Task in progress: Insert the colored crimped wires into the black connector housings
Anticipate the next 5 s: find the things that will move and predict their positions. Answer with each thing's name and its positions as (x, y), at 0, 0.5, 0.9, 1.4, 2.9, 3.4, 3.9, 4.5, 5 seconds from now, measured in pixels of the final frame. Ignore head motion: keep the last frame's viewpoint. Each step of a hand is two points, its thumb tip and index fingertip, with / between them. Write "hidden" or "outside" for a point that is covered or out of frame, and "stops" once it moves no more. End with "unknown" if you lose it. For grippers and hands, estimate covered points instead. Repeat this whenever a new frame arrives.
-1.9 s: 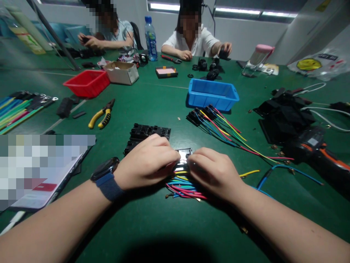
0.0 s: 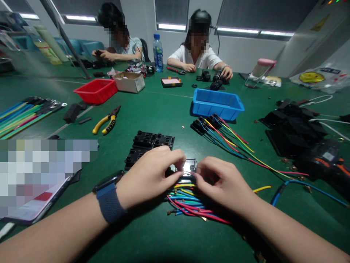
left hand: (179, 171)/(181, 169) (180, 170)/(184, 168) (179, 169)/(182, 170) (184, 174)/(186, 173) (181, 171)/(177, 175) (182, 171)/(179, 174) (182, 172)/(177, 174) (184, 173)/(186, 159) (181, 169)/(180, 159)
right hand: (199, 176)/(199, 179) (198, 179)/(200, 182) (197, 176)/(192, 169) (195, 176)/(190, 165) (198, 178)/(189, 169) (202, 178)/(192, 169) (200, 178)/(191, 169) (200, 178)/(190, 168) (211, 168)/(208, 168)

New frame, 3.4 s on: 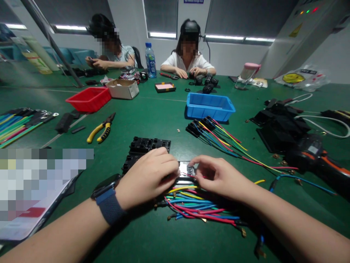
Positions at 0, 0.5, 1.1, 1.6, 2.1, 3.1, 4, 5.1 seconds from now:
black connector housing: (185, 171) (186, 171) (183, 171) (181, 169) (181, 168) (181, 168) (178, 171) (178, 170)
yellow crimped wire: (256, 183) (256, 183) (256, 183) (256, 183) (256, 183) (212, 188) (208, 177) (215, 183)
left hand: (179, 174)/(176, 178) (179, 175)/(175, 177) (182, 176)/(182, 162) (179, 172)/(177, 163) (178, 172)/(177, 161) (177, 173)/(178, 160) (161, 166)/(169, 167) (157, 159)/(168, 156)
right hand: (199, 179)/(189, 171) (197, 180)/(188, 171) (197, 179)/(188, 171) (207, 169)/(204, 169) (198, 188)/(197, 189) (192, 191)/(194, 191) (199, 179)/(199, 179) (202, 195)/(209, 196)

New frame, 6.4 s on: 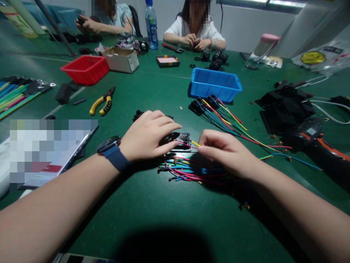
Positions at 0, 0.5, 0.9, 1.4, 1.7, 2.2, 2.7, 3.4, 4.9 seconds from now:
yellow crimped wire: (208, 149) (215, 142) (214, 146) (212, 146) stops
left hand: (178, 144)/(181, 129) (180, 147)/(180, 133) (180, 147)/(182, 136) (181, 146)/(182, 136) (181, 147)/(182, 136) (180, 146)/(182, 137) (180, 147)/(182, 137) (179, 147)/(184, 145) (179, 147)/(188, 146)
right hand: (198, 151)/(205, 155) (202, 134)/(210, 146) (198, 143)/(211, 155) (196, 143)/(208, 157) (195, 143)/(208, 157) (194, 145)/(207, 158) stops

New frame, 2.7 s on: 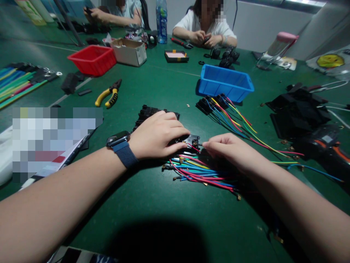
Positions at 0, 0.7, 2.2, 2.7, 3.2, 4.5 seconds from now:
left hand: (187, 146)/(190, 136) (186, 145)/(192, 144) (186, 146)/(195, 145) (187, 146)/(195, 143) (187, 144)/(192, 143) (184, 143)/(182, 142)
right hand: (202, 145)/(217, 158) (201, 146)/(217, 156) (201, 147)/(216, 158) (201, 147)/(216, 158) (201, 148)/(217, 158) (203, 149)/(210, 155)

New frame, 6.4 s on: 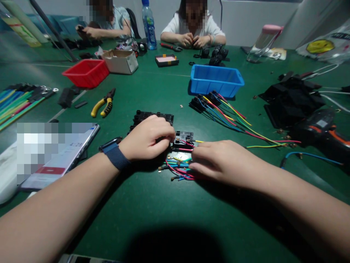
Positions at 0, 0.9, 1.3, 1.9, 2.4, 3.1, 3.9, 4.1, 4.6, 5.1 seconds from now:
short red crimped wire: hidden (191, 156) (206, 150) (224, 135) (213, 134) (197, 161) (205, 175) stops
thick red wire with black sleeve: hidden hidden hidden hidden hidden (207, 159) (228, 143) (237, 129) (207, 157) (197, 149)
right hand: (194, 167)/(200, 167) (197, 165)/(198, 167) (200, 146)/(204, 149) (232, 101)/(241, 108) (228, 108)/(238, 111) (203, 171)/(205, 170) (213, 127)/(218, 128) (227, 113)/(234, 114) (215, 177)/(216, 181) (221, 176)/(221, 179)

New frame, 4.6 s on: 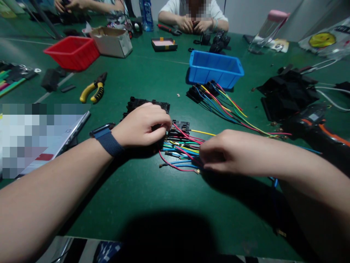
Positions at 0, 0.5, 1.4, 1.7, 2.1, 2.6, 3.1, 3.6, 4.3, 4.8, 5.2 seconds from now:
thick red wire with black sleeve: (201, 145) (187, 136) stops
blue crimped wire: hidden hidden (192, 150) (194, 146) (197, 140) (219, 108) (204, 115) (185, 133) (193, 130) hidden hidden
left hand: (166, 128)/(167, 132) (166, 129)/(168, 132) (166, 128)/(168, 132) (166, 128)/(167, 132) (166, 128)/(167, 132) (170, 130)/(170, 131) (175, 129)/(174, 129) (182, 146)/(175, 143) (176, 125)/(176, 124) (179, 131)/(177, 119) (180, 135)/(181, 123)
right hand: (208, 165)/(209, 168) (214, 164)/(214, 167) (203, 157)/(201, 154) (201, 150)/(197, 146) (201, 145)/(204, 146) (218, 108)/(221, 106) (226, 99)/(224, 103) (192, 152)/(195, 154) (193, 130)/(197, 138) (194, 133)/(199, 142) (192, 136)/(197, 143)

